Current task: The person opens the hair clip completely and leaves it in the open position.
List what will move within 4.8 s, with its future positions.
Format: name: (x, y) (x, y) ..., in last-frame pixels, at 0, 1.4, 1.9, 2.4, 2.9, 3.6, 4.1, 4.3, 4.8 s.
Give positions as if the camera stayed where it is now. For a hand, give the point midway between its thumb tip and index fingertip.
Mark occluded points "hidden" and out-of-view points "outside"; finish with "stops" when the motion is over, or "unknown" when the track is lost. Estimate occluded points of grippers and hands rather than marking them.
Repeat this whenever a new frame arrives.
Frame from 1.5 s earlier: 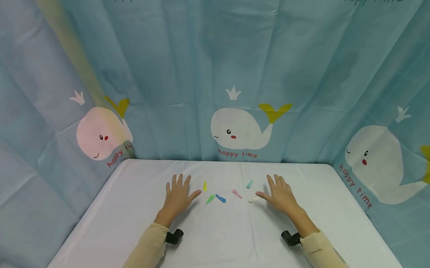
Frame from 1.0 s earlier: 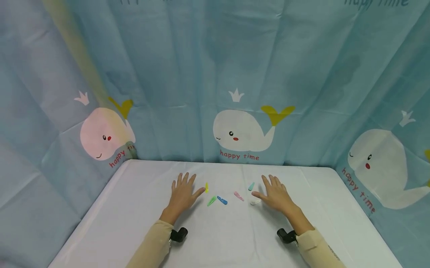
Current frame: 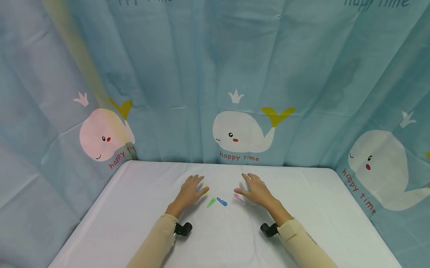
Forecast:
left hand: (201, 184) (214, 198) (213, 199) (213, 201) (215, 201) (217, 198) (217, 196) stops
right hand: (235, 184) (219, 201) (219, 202) (220, 203) (220, 204) (222, 201) (222, 197) stops

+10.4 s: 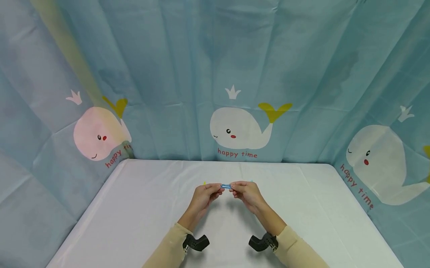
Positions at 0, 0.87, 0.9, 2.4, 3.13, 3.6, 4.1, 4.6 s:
blue hair clip: (226, 186) (226, 186) (226, 186) (224, 187) (221, 185) (219, 189) (218, 193) (218, 194)
left hand: (217, 187) (216, 186) (216, 186) (214, 187) (211, 187) (209, 190) (208, 194) (208, 195)
right hand: (225, 187) (226, 186) (226, 186) (224, 188) (221, 186) (219, 190) (218, 194) (219, 194)

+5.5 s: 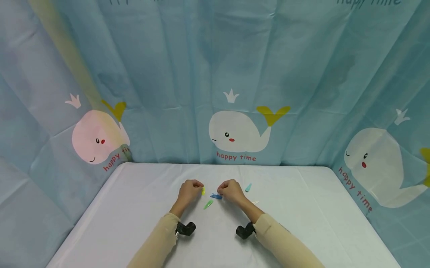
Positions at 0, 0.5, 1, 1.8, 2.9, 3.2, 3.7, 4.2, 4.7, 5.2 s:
yellow hair clip: (203, 191) (203, 191) (203, 191) (203, 187) (204, 188) (205, 188) (207, 188) (211, 191) (216, 194) (221, 195)
left hand: (197, 189) (196, 186) (197, 184) (197, 188) (197, 189) (198, 188) (200, 189) (204, 191) (209, 195) (211, 196)
right hand: (213, 193) (207, 190) (200, 190) (199, 193) (201, 190) (202, 190) (203, 191) (207, 193) (213, 196) (219, 197)

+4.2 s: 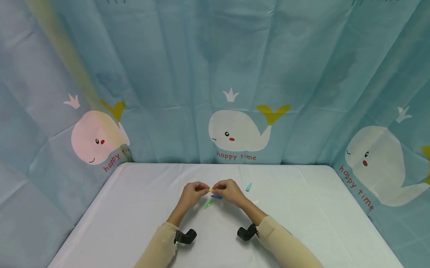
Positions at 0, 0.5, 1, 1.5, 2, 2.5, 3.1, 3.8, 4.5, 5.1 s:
yellow hair clip: (211, 191) (217, 193) (221, 195) (220, 193) (221, 194) stops
left hand: (204, 191) (209, 195) (211, 196) stops
right hand: (207, 193) (213, 196) (219, 197) (218, 196) (219, 196) (219, 196) (221, 195) stops

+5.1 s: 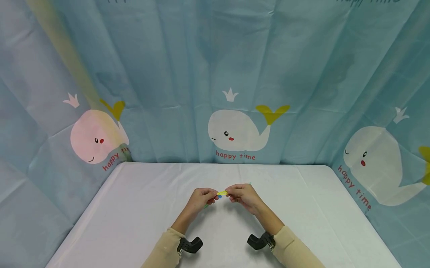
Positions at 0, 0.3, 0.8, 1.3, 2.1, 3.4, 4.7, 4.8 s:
left hand: (213, 194) (213, 194) (213, 195) (213, 195) (211, 193) (211, 192) (209, 202) (210, 203)

